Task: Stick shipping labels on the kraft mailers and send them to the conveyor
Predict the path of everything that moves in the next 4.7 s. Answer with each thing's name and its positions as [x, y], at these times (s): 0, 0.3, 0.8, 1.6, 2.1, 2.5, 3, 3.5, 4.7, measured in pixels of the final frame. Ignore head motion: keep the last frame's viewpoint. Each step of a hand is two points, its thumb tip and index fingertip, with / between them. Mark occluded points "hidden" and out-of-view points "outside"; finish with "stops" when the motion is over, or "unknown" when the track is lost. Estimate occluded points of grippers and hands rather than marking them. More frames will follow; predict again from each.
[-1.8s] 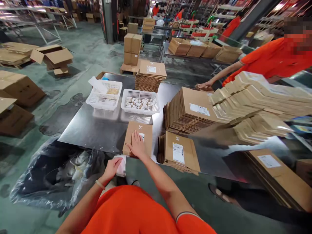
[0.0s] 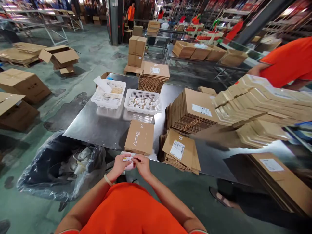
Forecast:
strip of white shipping labels: [128, 161] [135, 162] [128, 166] [130, 164] [123, 165] [126, 165] [137, 163] [123, 162] [126, 164]
kraft mailer: [140, 136] [140, 136] [140, 136] [176, 144] [182, 150] [182, 150] [182, 150] [182, 150] hidden
white shipping label: hidden [137, 150] [139, 141] [176, 148] [180, 152] [180, 152] [180, 152] [180, 152] hidden
white shipping label: hidden hidden hidden hidden hidden hidden [140, 144] [141, 138] [176, 152]
left hand: [132, 163]/[131, 157] [139, 164]/[137, 160] [130, 166]/[127, 167] [133, 162]/[133, 156] [117, 150]/[113, 149] [131, 165]/[128, 159] [140, 163]/[140, 161] [124, 157]/[125, 157] [120, 151]/[119, 149]
right hand: [131, 159]/[131, 160] [143, 143]/[142, 144] [140, 135]/[143, 128] [190, 152]/[187, 149] [127, 166]/[128, 163] [128, 162]/[128, 162] [144, 135]/[144, 136] [133, 140]/[137, 132] [129, 161]/[130, 158]

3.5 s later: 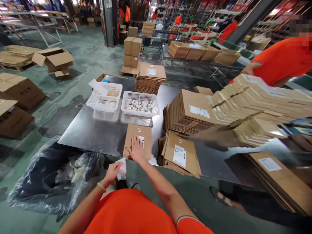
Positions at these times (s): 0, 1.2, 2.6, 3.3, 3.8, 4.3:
strip of white shipping labels: [121, 169] [124, 171] [124, 167] [133, 167] [123, 172] [129, 171]
kraft mailer: hidden [138, 141] [138, 141] [173, 143] [179, 150] [179, 150]
white shipping label: [139, 142] [175, 156] [175, 156] hidden hidden hidden
white shipping label: hidden hidden [137, 144] [173, 148] [179, 153] [179, 153]
left hand: [122, 163]/[123, 163] [117, 158]/[117, 155] [124, 160]/[124, 154] [134, 165]/[134, 163] [118, 158]/[114, 156] [133, 171]/[130, 164]
right hand: [130, 144]/[135, 136] [127, 168]/[128, 165] [135, 142]/[140, 135] [185, 149]/[185, 147] [126, 175]/[127, 173] [132, 166]/[131, 167]

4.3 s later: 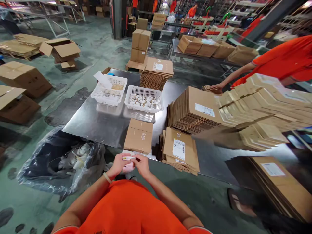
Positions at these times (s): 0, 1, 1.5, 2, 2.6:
strip of white shipping labels: [128, 162] [126, 158] [125, 156] [133, 160] [123, 162]
kraft mailer: [139, 135] [139, 135] [139, 135] [180, 142] [183, 146]
white shipping label: hidden [138, 139] [139, 138] [180, 147] [182, 148]
right hand: [131, 158]/[131, 159] [139, 133]/[143, 126] [149, 136]/[153, 136] [191, 146]/[193, 147] [128, 161]/[128, 157]

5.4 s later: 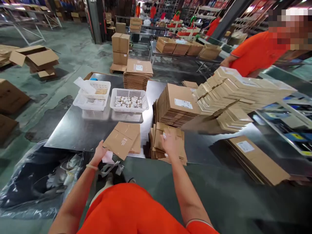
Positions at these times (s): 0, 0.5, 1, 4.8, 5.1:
strip of white shipping labels: [108, 157] [109, 161] hidden [121, 165] [125, 161]
kraft mailer: [169, 140] [179, 140] stops
kraft mailer: [120, 140] [124, 140] [128, 137] [171, 140] [171, 140]
white shipping label: [167, 139] [179, 143] stops
right hand: [163, 136]/[164, 131] [147, 140]/[149, 135] [133, 142]/[137, 140] [123, 161]/[123, 162] [130, 149]/[129, 151]

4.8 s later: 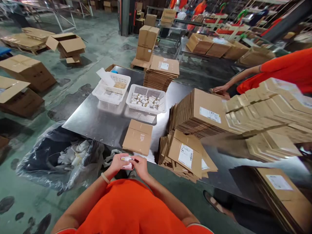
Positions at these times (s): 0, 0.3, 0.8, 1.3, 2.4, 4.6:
kraft mailer: [138, 136] [138, 136] [138, 136] [138, 136] [186, 151] [186, 151]
white shipping label: hidden [133, 154] [137, 141] [137, 140] [185, 153] [185, 153]
left hand: [130, 164]/[128, 157] [134, 166]/[133, 161] unknown
right hand: [130, 160]/[129, 160] [139, 149]/[138, 151] [140, 134]/[143, 129] [149, 141]/[151, 138] [126, 159]/[127, 156] [150, 139]/[152, 136]

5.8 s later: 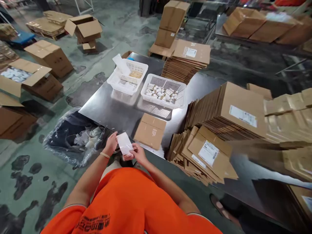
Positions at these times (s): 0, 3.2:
strip of white shipping labels: [125, 145] [135, 152]
left hand: [121, 133]/[121, 133] [138, 154]/[137, 148]
right hand: [129, 151]/[130, 149] [139, 149]/[138, 150]

